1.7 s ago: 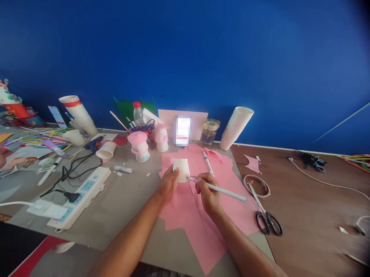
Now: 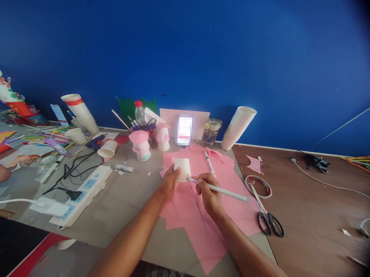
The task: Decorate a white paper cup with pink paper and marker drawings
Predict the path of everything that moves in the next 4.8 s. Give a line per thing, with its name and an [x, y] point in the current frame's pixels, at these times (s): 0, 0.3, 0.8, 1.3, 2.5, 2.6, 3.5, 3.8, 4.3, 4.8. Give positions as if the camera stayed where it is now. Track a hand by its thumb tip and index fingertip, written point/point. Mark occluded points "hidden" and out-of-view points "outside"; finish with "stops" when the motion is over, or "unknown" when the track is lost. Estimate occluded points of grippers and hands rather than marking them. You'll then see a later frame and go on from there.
white marker with light blue end: [217, 189] [217, 189] [219, 187] [218, 188] [223, 187] [217, 185] [212, 196] [213, 198] [214, 194] [215, 194]
right hand: [199, 179]/[198, 183] [198, 181]/[197, 185] [201, 178]/[200, 183] [199, 180]/[199, 185] [213, 172]/[206, 165] [211, 172]/[207, 167] [203, 180]/[200, 168] [199, 183]/[193, 179] [198, 183]/[193, 184] [197, 183]/[192, 185]

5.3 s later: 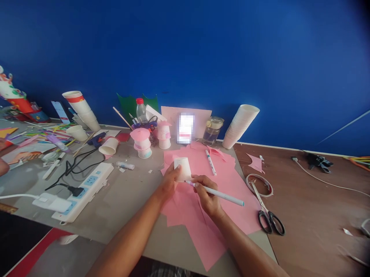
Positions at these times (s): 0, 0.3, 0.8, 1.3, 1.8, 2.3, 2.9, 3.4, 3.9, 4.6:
white marker with light blue end: [214, 192] [219, 190] [217, 191] [218, 189] [218, 188] [220, 188] [221, 185] [217, 189] [216, 189] [219, 188]
right hand: [196, 183]/[192, 185] [201, 180]/[196, 182] [199, 180]/[195, 183] [199, 180]/[195, 184] [200, 180]/[196, 184] [201, 179]/[198, 183] [205, 177]/[200, 180] [199, 181]/[195, 183] [197, 181]/[193, 184] [201, 179]/[197, 183]

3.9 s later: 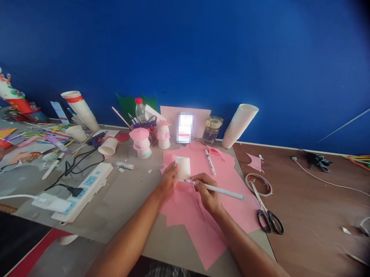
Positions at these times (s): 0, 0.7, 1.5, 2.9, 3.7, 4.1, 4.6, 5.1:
right hand: [196, 181]/[192, 183] [200, 179]/[196, 182] [203, 176]/[198, 179] stops

